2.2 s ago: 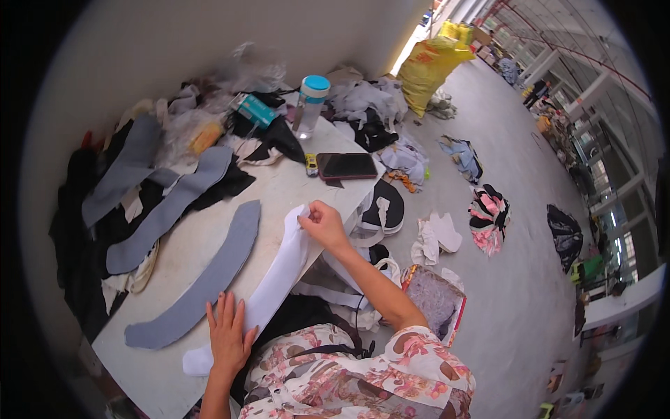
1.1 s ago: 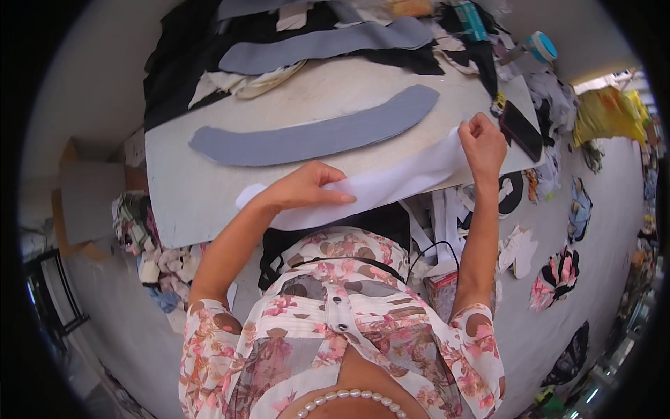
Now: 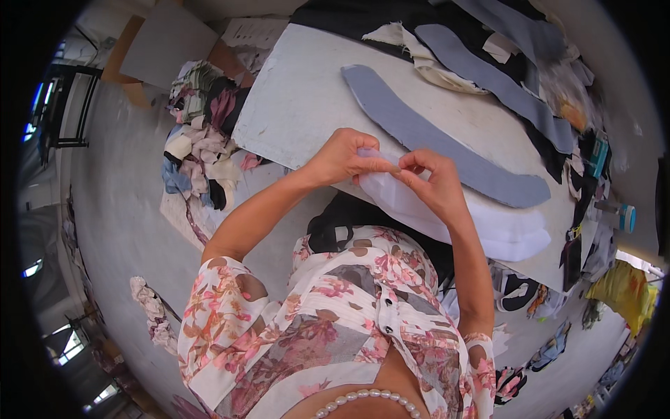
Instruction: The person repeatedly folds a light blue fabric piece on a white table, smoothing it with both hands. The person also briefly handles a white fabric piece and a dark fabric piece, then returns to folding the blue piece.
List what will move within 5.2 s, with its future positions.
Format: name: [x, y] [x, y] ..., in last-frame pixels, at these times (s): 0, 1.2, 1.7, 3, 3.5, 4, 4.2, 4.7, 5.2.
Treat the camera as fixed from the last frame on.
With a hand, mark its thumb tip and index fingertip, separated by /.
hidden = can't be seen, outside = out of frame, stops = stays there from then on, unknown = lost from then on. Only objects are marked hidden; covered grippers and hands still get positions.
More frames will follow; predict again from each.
sheer white interfacing strip: [431, 209] [570, 311] [483, 200] [424, 148] [426, 146] [420, 142] [420, 142] [430, 151] [434, 154]
left hand: [389, 169]/[368, 171] [359, 133]/[358, 115] [489, 198]/[489, 182] [359, 101]/[350, 96] [366, 107]/[356, 102] [344, 75]/[337, 78] [342, 74]/[334, 76] [391, 95]/[385, 69] [398, 115]/[393, 73]
right hand: [397, 175]/[397, 160] [603, 304]/[608, 299] [492, 196]/[510, 165] [470, 179]/[472, 154] [469, 178]/[472, 156] [456, 161]/[459, 141] [454, 159]/[460, 138] [452, 157]/[458, 137] [452, 175]/[460, 143]

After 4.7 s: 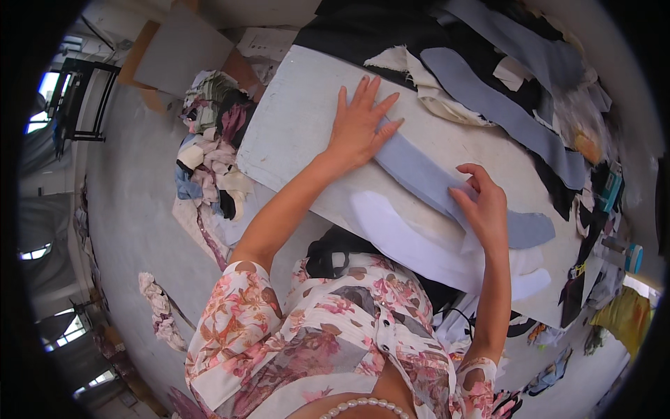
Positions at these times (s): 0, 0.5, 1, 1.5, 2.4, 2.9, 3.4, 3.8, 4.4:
sheer white interfacing strip: [431, 185] [435, 188] [438, 191] [441, 194] [451, 202] [447, 199] [455, 201] stops
left hand: [394, 125]/[391, 95] [401, 146]/[398, 100] [429, 173]/[437, 132] [432, 168]/[439, 127] [447, 197]/[463, 162] unknown
right hand: [454, 193]/[462, 172] [452, 211]/[464, 178] [455, 210]/[468, 172] [475, 212]/[490, 179] [528, 229]/[548, 210] [531, 232]/[550, 217] [540, 232]/[559, 219] [540, 232]/[560, 219] [547, 228]/[571, 216]

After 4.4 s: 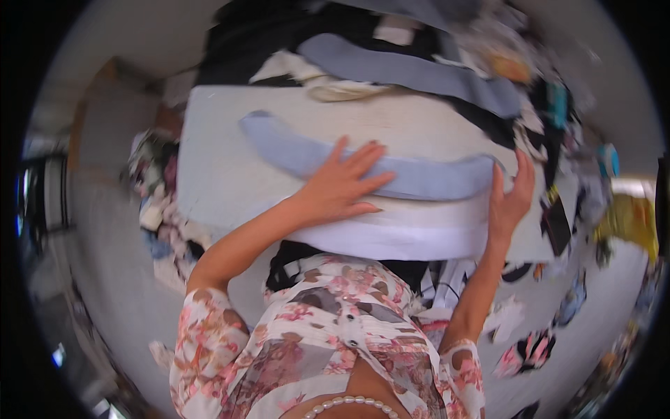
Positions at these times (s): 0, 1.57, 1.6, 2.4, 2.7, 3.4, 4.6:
sheer white interfacing strip: [382, 178] [368, 170] [367, 170] [364, 168] [363, 169] [361, 168] [374, 167]
left hand: [375, 211]/[391, 174] [325, 180]/[326, 172] [324, 180]/[325, 172] [319, 185]/[317, 176] [316, 178]/[314, 167] [326, 167]/[327, 150] [325, 210]/[342, 159]
right hand: [497, 169]/[518, 148] [412, 197]/[412, 189] [411, 197]/[412, 189] [407, 201]/[411, 195] [402, 202]/[405, 191] [399, 176]/[401, 161] [388, 206]/[382, 163]

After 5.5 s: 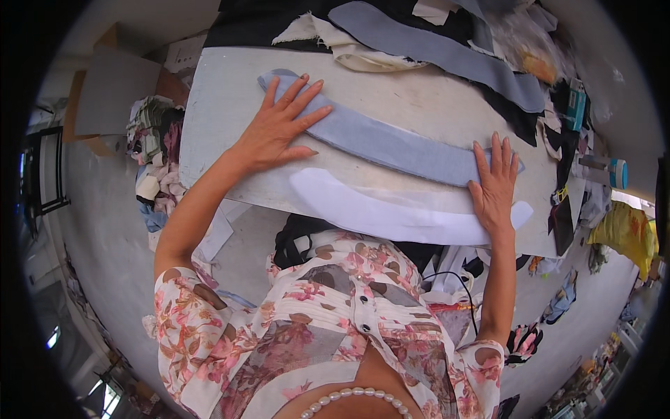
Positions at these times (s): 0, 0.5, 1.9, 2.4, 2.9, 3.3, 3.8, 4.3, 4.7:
curved blue fabric strip: [445, 54] [445, 54] [443, 42] [405, 130] [379, 163] [376, 141] [376, 142] [385, 146] [386, 147]
right hand: [463, 179]/[474, 144] [476, 134]/[479, 120] [481, 64]/[480, 53] [521, 190]/[537, 178] [458, 203]/[474, 195] [446, 176]/[461, 167] [443, 168]/[456, 159] [448, 164]/[459, 153] [442, 158]/[453, 144]

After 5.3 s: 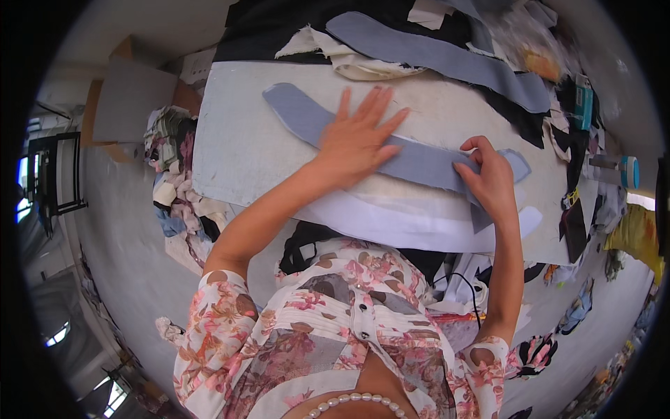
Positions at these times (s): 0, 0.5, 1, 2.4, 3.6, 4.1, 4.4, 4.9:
sheer white interfacing strip: [398, 213] [398, 213] [398, 213] [401, 208] [380, 179] [381, 142] [381, 141] [388, 145]
curved blue fabric strip: [403, 159] [401, 159] [400, 157] [363, 154] [363, 154] hidden hidden hidden
left hand: [395, 149]/[405, 113] [451, 177]/[459, 135] [449, 176]/[464, 148] [284, 168]/[282, 158] [298, 144]/[300, 140] [289, 90]/[284, 93] [287, 92]/[282, 94] [316, 93]/[306, 68]
right hand: [459, 169]/[468, 149] [498, 187]/[504, 164] [504, 170]/[511, 150] [383, 207]/[381, 195] [392, 194]/[386, 158] [411, 169]/[412, 137] [418, 166]/[419, 134] [420, 164]/[421, 132]

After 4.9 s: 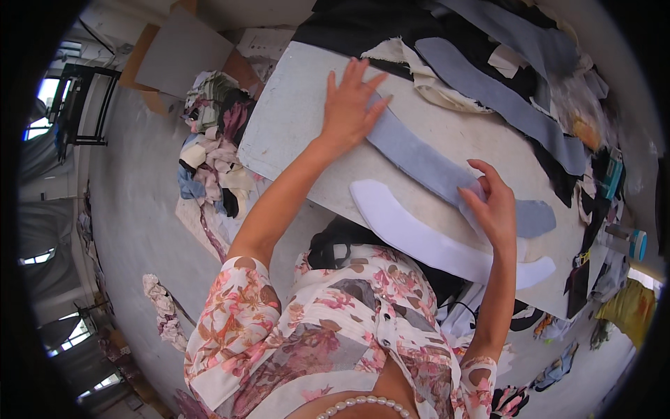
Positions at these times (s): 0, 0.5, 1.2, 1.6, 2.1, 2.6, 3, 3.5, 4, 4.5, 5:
sheer white interfacing strip: [434, 170] [436, 174] [448, 185] [449, 186] [446, 186] [443, 185] stops
curved blue fabric strip: [511, 103] [511, 103] [511, 103] [511, 103] [511, 103] [511, 103] [511, 103] [511, 103] [513, 110] [522, 114] [513, 102]
left hand: [385, 102]/[382, 76] [431, 145]/[436, 113] unknown
right hand: [464, 195]/[472, 166] [466, 194]/[477, 165] [501, 209]/[511, 181] [526, 217]/[540, 190] [534, 220]/[552, 198] [540, 221]/[556, 204] [548, 221]/[570, 209] [535, 196]/[553, 179] [440, 55]/[448, 56] [466, 51]/[466, 48] [556, 147]/[557, 134]

